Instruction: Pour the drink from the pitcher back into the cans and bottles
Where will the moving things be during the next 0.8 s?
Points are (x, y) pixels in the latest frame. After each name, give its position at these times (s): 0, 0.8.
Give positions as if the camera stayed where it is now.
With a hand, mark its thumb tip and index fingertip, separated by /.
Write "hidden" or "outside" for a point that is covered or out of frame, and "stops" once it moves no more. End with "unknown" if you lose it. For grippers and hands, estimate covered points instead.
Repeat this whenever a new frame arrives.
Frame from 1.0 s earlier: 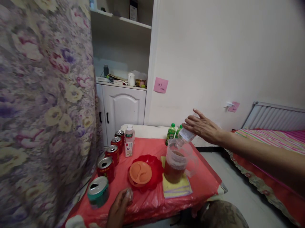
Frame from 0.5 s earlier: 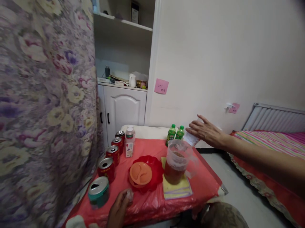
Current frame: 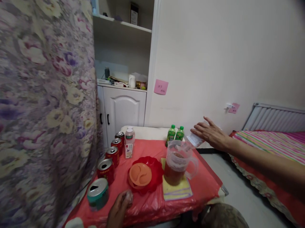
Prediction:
right hand: (201, 134)/(191, 131) (207, 136)/(195, 131)

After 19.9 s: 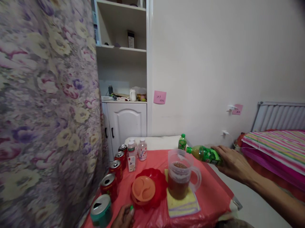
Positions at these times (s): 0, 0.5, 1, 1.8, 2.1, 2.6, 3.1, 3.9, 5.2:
green tea bottle: (206, 155) (206, 154) (206, 153) (204, 152) (204, 151) (204, 149) (204, 147) (205, 146) (206, 145)
right hand: (222, 162)/(212, 149) (221, 160)/(211, 149) (220, 157)/(211, 147) (218, 156)/(209, 146) (219, 156)/(210, 145) (218, 153)/(210, 143) (217, 151)/(210, 141) (218, 150)/(210, 141) (221, 149)/(212, 139)

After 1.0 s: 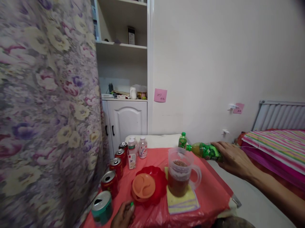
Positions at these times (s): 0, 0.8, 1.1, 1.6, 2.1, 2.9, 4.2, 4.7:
green tea bottle: (206, 151) (204, 151) (204, 149) (204, 147) (204, 145) (205, 145) stops
right hand: (220, 156)/(211, 146) (219, 155)/(210, 144) (219, 155)/(210, 143) (218, 152)/(210, 142) (217, 149)/(210, 140) (218, 149)/(211, 139) (222, 147)/(213, 138) (222, 147)/(213, 138)

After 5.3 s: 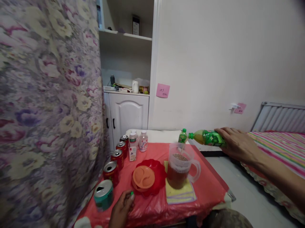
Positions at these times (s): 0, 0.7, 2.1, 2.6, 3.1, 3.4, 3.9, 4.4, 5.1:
green tea bottle: (208, 138) (208, 138) (208, 137) (208, 137) (207, 136) (207, 135) (207, 136) (205, 136) (199, 136)
right hand: (223, 142)/(215, 132) (222, 142)/(215, 132) (223, 140)/(215, 131) (225, 140)/(214, 130) (224, 138)/(213, 129) (226, 137)/(213, 129) (225, 135)/(212, 128) (222, 133)/(210, 128) (212, 130)/(199, 128)

